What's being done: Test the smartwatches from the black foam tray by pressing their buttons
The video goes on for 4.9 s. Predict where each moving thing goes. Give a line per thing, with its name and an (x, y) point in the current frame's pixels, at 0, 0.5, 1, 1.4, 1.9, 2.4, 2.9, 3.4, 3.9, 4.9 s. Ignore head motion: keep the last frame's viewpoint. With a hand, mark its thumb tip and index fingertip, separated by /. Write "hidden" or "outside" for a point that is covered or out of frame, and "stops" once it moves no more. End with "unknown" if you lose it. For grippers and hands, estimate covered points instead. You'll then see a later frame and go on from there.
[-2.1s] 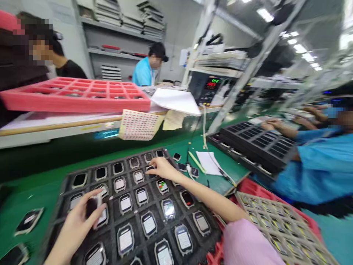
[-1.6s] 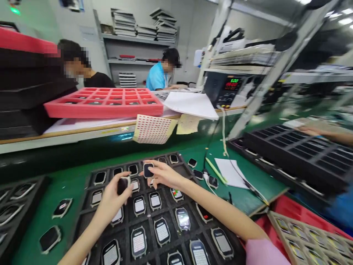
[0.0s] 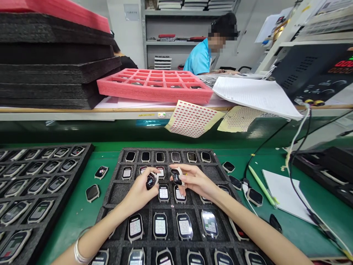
silver square smartwatch: (151, 180) (151, 179) (148, 177) (152, 176) (156, 178) (157, 180) (156, 180) (131, 169) (103, 196) (146, 175)
silver square smartwatch: (176, 176) (177, 176) (178, 175) (175, 175) (176, 176) (179, 178) (191, 169) (198, 179) (198, 179) hidden
silver square smartwatch: (206, 156) (206, 156) (206, 156) (206, 156) (206, 156) (206, 156) (206, 156) (206, 158) (208, 161) (169, 172)
left hand: (157, 184)/(160, 172) (157, 182)/(159, 171) (155, 180)/(157, 168) (160, 179)/(157, 165) (155, 181)/(160, 168) (155, 185)/(162, 169) (155, 184)/(160, 169) (134, 172)/(134, 160) (108, 193)/(107, 182) (154, 177)/(155, 163)
right hand: (180, 176)/(170, 166) (181, 176)/(171, 165) (182, 176)/(172, 164) (179, 173)/(169, 162) (178, 177)/(171, 161) (177, 177)/(171, 164) (189, 176)/(186, 163) (207, 159)/(202, 156) (200, 161)/(205, 162) (173, 174)/(163, 158)

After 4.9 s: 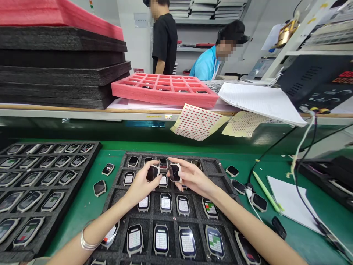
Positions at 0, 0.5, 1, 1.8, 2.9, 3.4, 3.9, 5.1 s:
left hand: (161, 175)/(161, 162) (159, 180)/(163, 170) (157, 179)/(161, 169) (158, 179)/(160, 169) (155, 177)/(159, 166) (156, 179)/(159, 168) (160, 181)/(160, 170) (158, 182)/(161, 170)
right hand: (179, 173)/(169, 158) (178, 175)/(169, 164) (177, 177)/(167, 166) (177, 176)/(168, 165) (175, 175)/(167, 163) (173, 176)/(167, 164) (174, 174)/(166, 161) (173, 180)/(166, 168)

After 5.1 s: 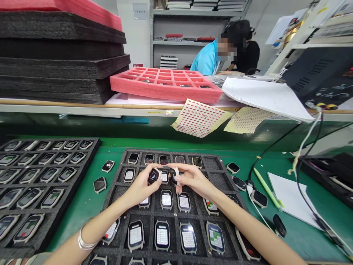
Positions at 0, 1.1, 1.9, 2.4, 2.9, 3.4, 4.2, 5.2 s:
silver square smartwatch: (153, 176) (153, 176) (152, 176) (151, 174) (155, 172) (158, 174) (156, 173) (118, 195)
silver square smartwatch: (174, 176) (173, 177) (173, 177) (173, 175) (174, 175) (177, 176) (192, 172) hidden
left hand: (159, 179)/(162, 168) (159, 179)/(163, 167) (158, 178)/(161, 167) (158, 177)/(161, 165) (156, 172)/(159, 163) (157, 180)/(161, 166) (160, 174)/(162, 165) (123, 201)/(125, 184)
right hand: (175, 177)/(167, 165) (174, 181)/(165, 167) (173, 180)/(165, 169) (174, 179)/(166, 167) (177, 170)/(169, 166) (178, 173)/(169, 164) (191, 182)/(184, 161) (190, 161)/(193, 159)

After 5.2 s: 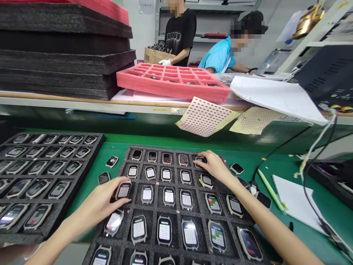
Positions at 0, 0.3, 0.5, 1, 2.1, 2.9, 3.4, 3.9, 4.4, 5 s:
silver square smartwatch: (200, 160) (198, 157) (199, 152) (184, 152) (182, 161) (182, 162) (182, 163) (183, 160) (185, 162) (181, 161)
silver square smartwatch: (136, 155) (136, 155) (137, 153) (149, 149) (161, 159) (161, 160) (160, 159) (163, 158) (165, 159) (161, 161)
left hand: (127, 196)/(129, 180) (129, 173)/(128, 165) (144, 149)/(139, 153) (153, 142)/(153, 148) (168, 162)/(169, 152) (167, 163)/(169, 153) (167, 161)/(168, 150) (166, 156)/(167, 149) (165, 159)/(169, 150) (168, 164)/(169, 156)
right hand: (194, 160)/(196, 159) (193, 154)/(199, 155) (192, 147)/(193, 149) (189, 151)/(182, 141) (186, 161)/(177, 151) (186, 162)/(177, 151) (186, 163)/(178, 152) (185, 159)/(179, 148) (186, 159)/(181, 148) (183, 165)/(178, 153)

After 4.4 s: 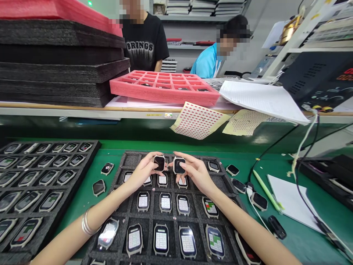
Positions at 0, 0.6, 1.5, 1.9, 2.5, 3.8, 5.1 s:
silver square smartwatch: (179, 166) (174, 165) (177, 167) (178, 167) (177, 167) (174, 171) (193, 162)
silver square smartwatch: (159, 163) (156, 166) (159, 168) (158, 165) (157, 165) (157, 168) (157, 170)
left hand: (159, 163)/(163, 154) (163, 169)/(164, 160) (164, 172)/(167, 162) (163, 169)/(166, 159) (162, 168)/(164, 159) (158, 169)/(161, 159) (161, 168)/(162, 161)
right hand: (180, 163)/(175, 152) (177, 169)/(172, 157) (179, 170)/(173, 160) (181, 168)/(175, 157) (180, 168)/(174, 157) (175, 171)/(168, 157) (189, 166)/(186, 155)

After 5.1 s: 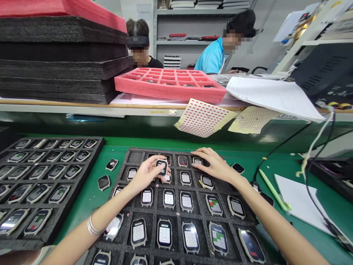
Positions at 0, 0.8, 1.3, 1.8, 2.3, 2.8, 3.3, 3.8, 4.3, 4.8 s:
silver square smartwatch: (162, 167) (143, 160) (134, 157) stops
silver square smartwatch: (151, 156) (151, 156) (157, 157) (157, 160) (156, 164) (157, 166) (153, 163) (154, 163) (154, 164) (161, 165)
silver square smartwatch: (183, 160) (182, 160) (188, 157) (182, 161) (181, 167) stops
left hand: (165, 165)/(166, 159) (149, 153)/(144, 150) (161, 151)/(159, 157) (165, 159)/(161, 150) (163, 165)/(161, 151) (162, 168)/(164, 154) (159, 164)/(161, 152) (159, 164)/(161, 153) (161, 166)/(161, 155) (161, 164)/(164, 156)
right hand: (193, 164)/(190, 154) (180, 159)/(183, 157) (186, 152)/(185, 153) (185, 162)/(179, 150) (185, 166)/(175, 155) (182, 168)/(174, 156) stops

